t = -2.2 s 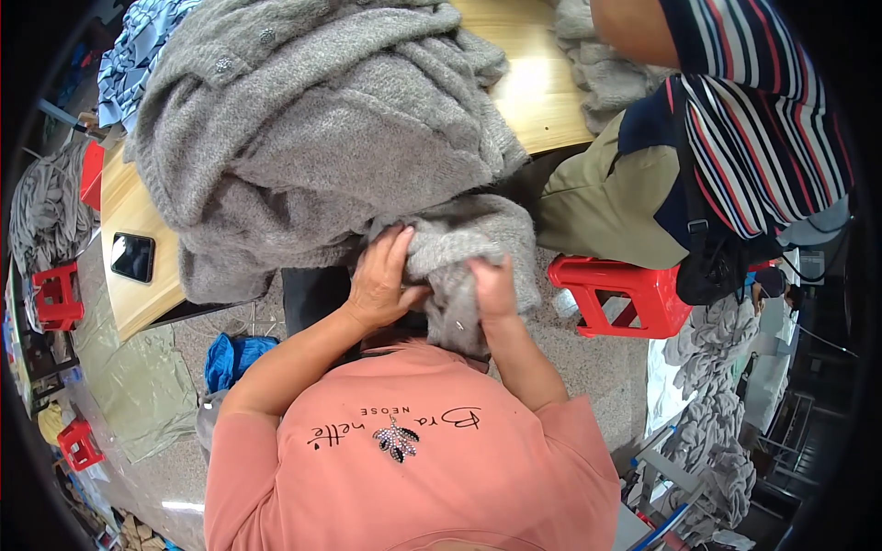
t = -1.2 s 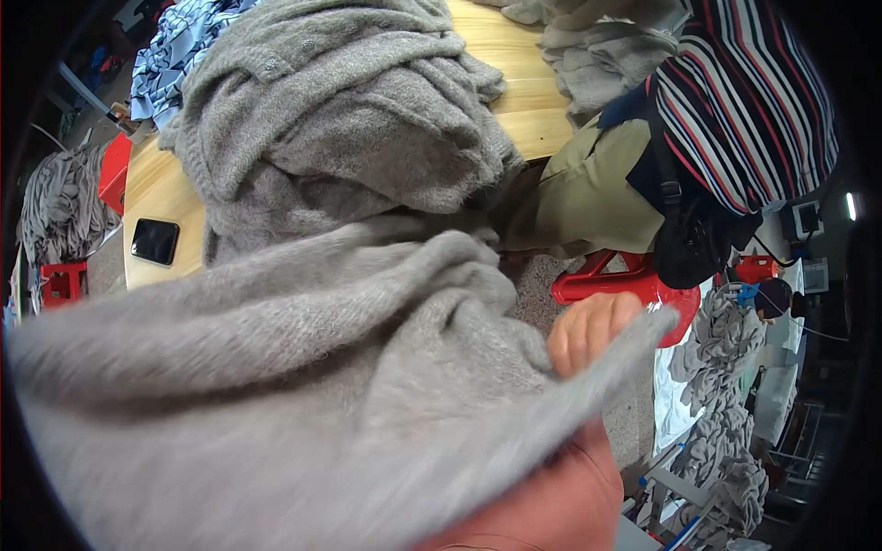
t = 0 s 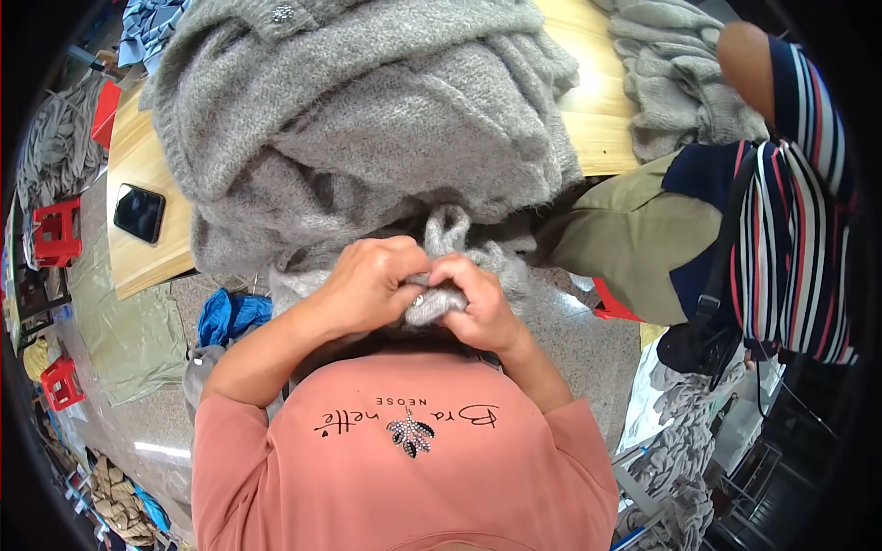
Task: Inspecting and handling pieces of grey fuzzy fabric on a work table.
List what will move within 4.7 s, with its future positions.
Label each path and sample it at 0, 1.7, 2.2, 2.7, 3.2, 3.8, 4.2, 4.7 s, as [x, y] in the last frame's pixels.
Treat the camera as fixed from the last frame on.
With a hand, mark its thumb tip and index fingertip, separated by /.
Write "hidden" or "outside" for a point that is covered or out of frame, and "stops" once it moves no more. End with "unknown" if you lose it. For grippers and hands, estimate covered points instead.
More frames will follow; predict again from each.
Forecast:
grey fuzzy cardigan: [441, 269] [411, 267] [409, 260] [398, 278] [391, 268] [390, 283] stops
left hand: [415, 292]/[419, 280] [398, 273]/[397, 276] [395, 280]/[397, 277] [375, 295]/[391, 281] [368, 290]/[380, 275] [362, 268]/[366, 261] [383, 279]/[387, 273] [389, 274]/[386, 269]
right hand: [443, 307]/[431, 279] [419, 308]/[411, 296] [412, 292]/[408, 288] [420, 295]/[409, 277] [410, 280]/[399, 265] [470, 240]/[469, 219] [412, 265]/[412, 261] [406, 267]/[409, 264]

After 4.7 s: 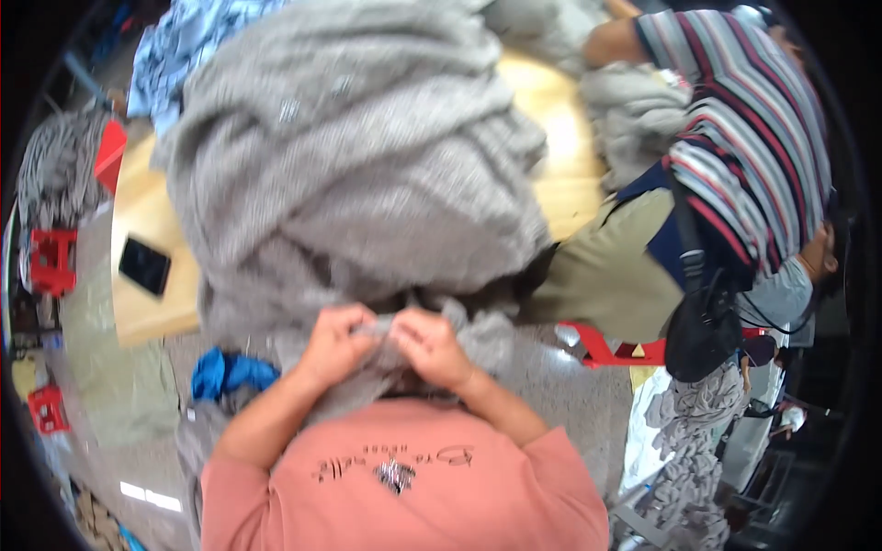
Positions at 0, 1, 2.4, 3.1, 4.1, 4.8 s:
left hand: [381, 341]/[379, 337] [354, 309]/[354, 306] [380, 338]/[387, 336] [382, 345]/[385, 343] [377, 335]/[378, 330] [374, 328]/[377, 329]
right hand: [397, 334]/[399, 332] [452, 339]/[450, 317] [400, 356]/[397, 349] [398, 353]/[394, 345] [393, 340]/[392, 334] [395, 322]/[396, 322]

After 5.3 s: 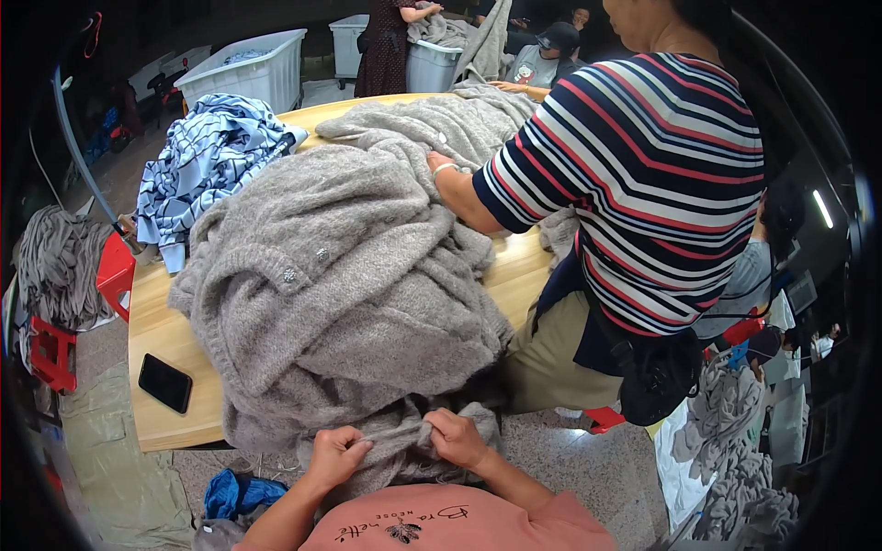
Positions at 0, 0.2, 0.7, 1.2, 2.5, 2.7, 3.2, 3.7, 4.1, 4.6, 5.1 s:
grey fuzzy cardigan: [395, 444] [396, 444] [452, 434] [454, 438] [378, 441] [379, 439] [387, 437] [381, 445] [383, 449] [387, 452] [385, 441]
left hand: [368, 446]/[362, 445] [375, 451]/[374, 447] [371, 453]/[376, 452] [372, 446]/[371, 439] [324, 417]/[328, 412] [325, 413]/[326, 409] [371, 428]/[373, 427] [375, 436]/[379, 431] [370, 444]/[372, 437] stops
right hand: [435, 426]/[428, 414] [401, 447]/[395, 434] [377, 456]/[384, 453] [383, 446]/[392, 445] [430, 423]/[424, 408] [425, 414]/[421, 395] [414, 460]/[406, 457] [393, 440]/[384, 435] [390, 440]/[381, 433] [395, 445]/[381, 440] [401, 444]/[392, 440]

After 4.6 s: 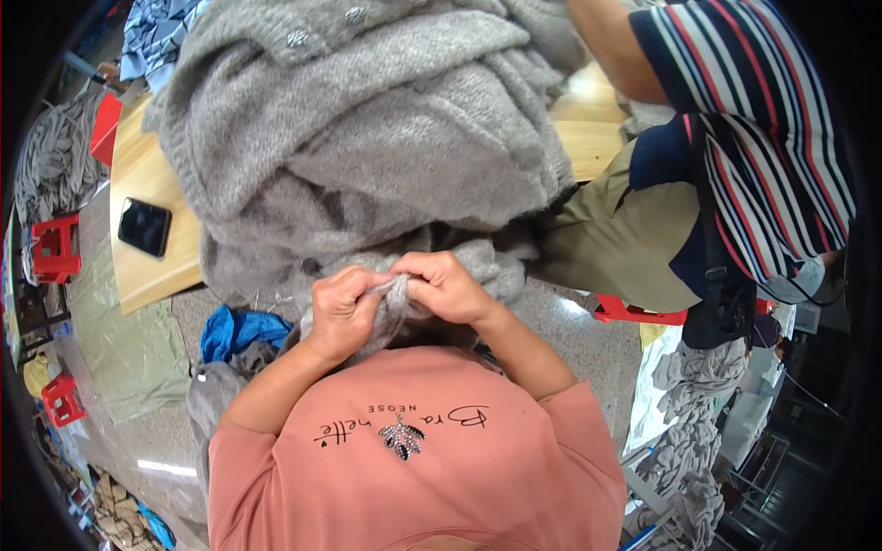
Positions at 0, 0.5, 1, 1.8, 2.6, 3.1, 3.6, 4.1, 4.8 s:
grey fuzzy cardigan: [397, 296] [397, 281] [420, 265] [406, 283] [400, 272] [391, 267] [392, 274] [370, 304] [429, 351]
left hand: [379, 288]/[385, 280] [379, 286]/[385, 277] [366, 286]/[378, 277] [387, 278]/[386, 266] [379, 292]/[386, 284] [369, 288]/[377, 285] [381, 306]/[390, 304] [278, 299]/[271, 299] [265, 344]/[242, 354]
right hand: [408, 288]/[392, 280] [416, 288]/[407, 281] [403, 283]/[403, 283] [407, 273]/[408, 270] [409, 298]/[407, 293] [409, 290]/[402, 277] [406, 289]/[396, 284] [449, 315]/[442, 302] [663, 290]/[652, 285]

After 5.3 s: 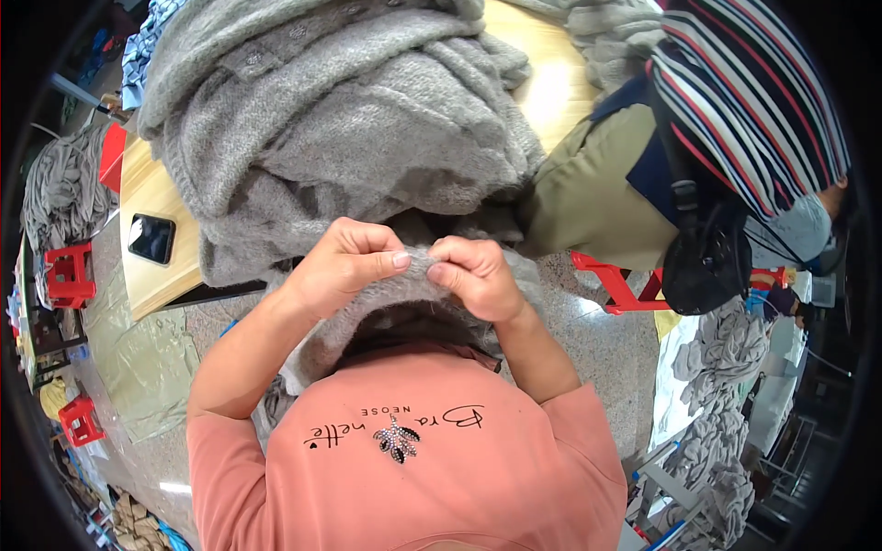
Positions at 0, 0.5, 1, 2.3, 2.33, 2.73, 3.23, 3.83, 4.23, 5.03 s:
grey fuzzy cardigan: [407, 287] [384, 276] [384, 284] [397, 271] [396, 270] [393, 273] [392, 269] [396, 279] [392, 271] [346, 308]
left hand: [408, 265]/[401, 274] [397, 265]/[398, 263] [397, 273]/[399, 274] [358, 237]/[364, 233] [363, 240]/[368, 235] [407, 270]/[411, 269] [397, 266]/[401, 258] [385, 268]/[390, 256] [379, 270]/[383, 256] [286, 336]/[283, 318]
right hand: [427, 279]/[422, 276] [407, 262]/[408, 266] [401, 262]/[402, 268] [469, 291]/[452, 267] [464, 293]/[448, 270] [412, 301]/[408, 289] [420, 275]/[411, 259] [426, 273]/[405, 255] [415, 274]/[409, 258] [456, 331]/[425, 302]

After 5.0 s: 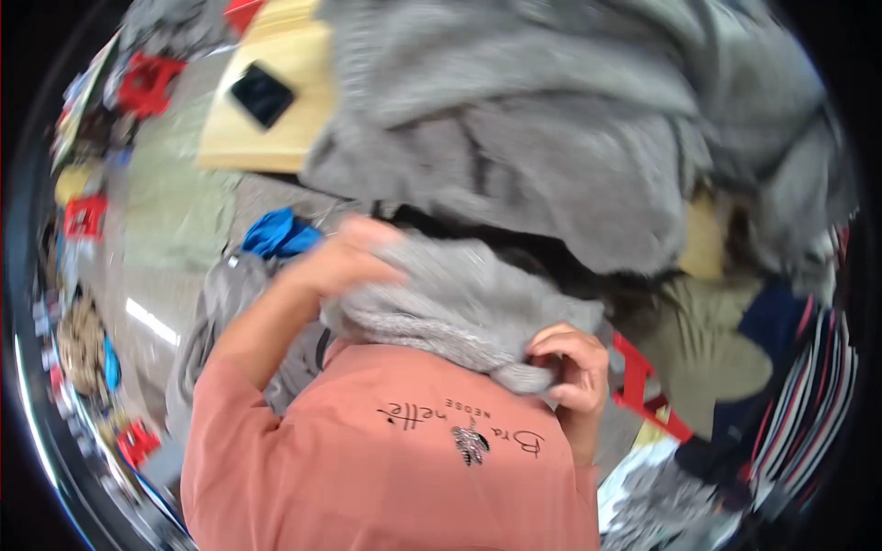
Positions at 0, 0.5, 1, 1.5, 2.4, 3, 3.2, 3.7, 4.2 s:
grey fuzzy cardigan: [455, 303] [147, 429] [238, 389] hidden hidden hidden hidden hidden hidden
grey fuzzy cardigan: [537, 48] [537, 48] [537, 48] [537, 48] [573, 101] [595, 142] [590, 161] [608, 265] outside
left hand: [367, 286]/[372, 265] outside [213, 429]/[214, 435] [510, 13]/outside unknown
right hand: [547, 390]/[537, 348] [457, 314]/[451, 292] [482, 304]/[486, 289] [494, 319]/[507, 309] [586, 285]/[619, 268] [583, 435]/[607, 385] [579, 425]/[582, 400] outside/[572, 548] outside

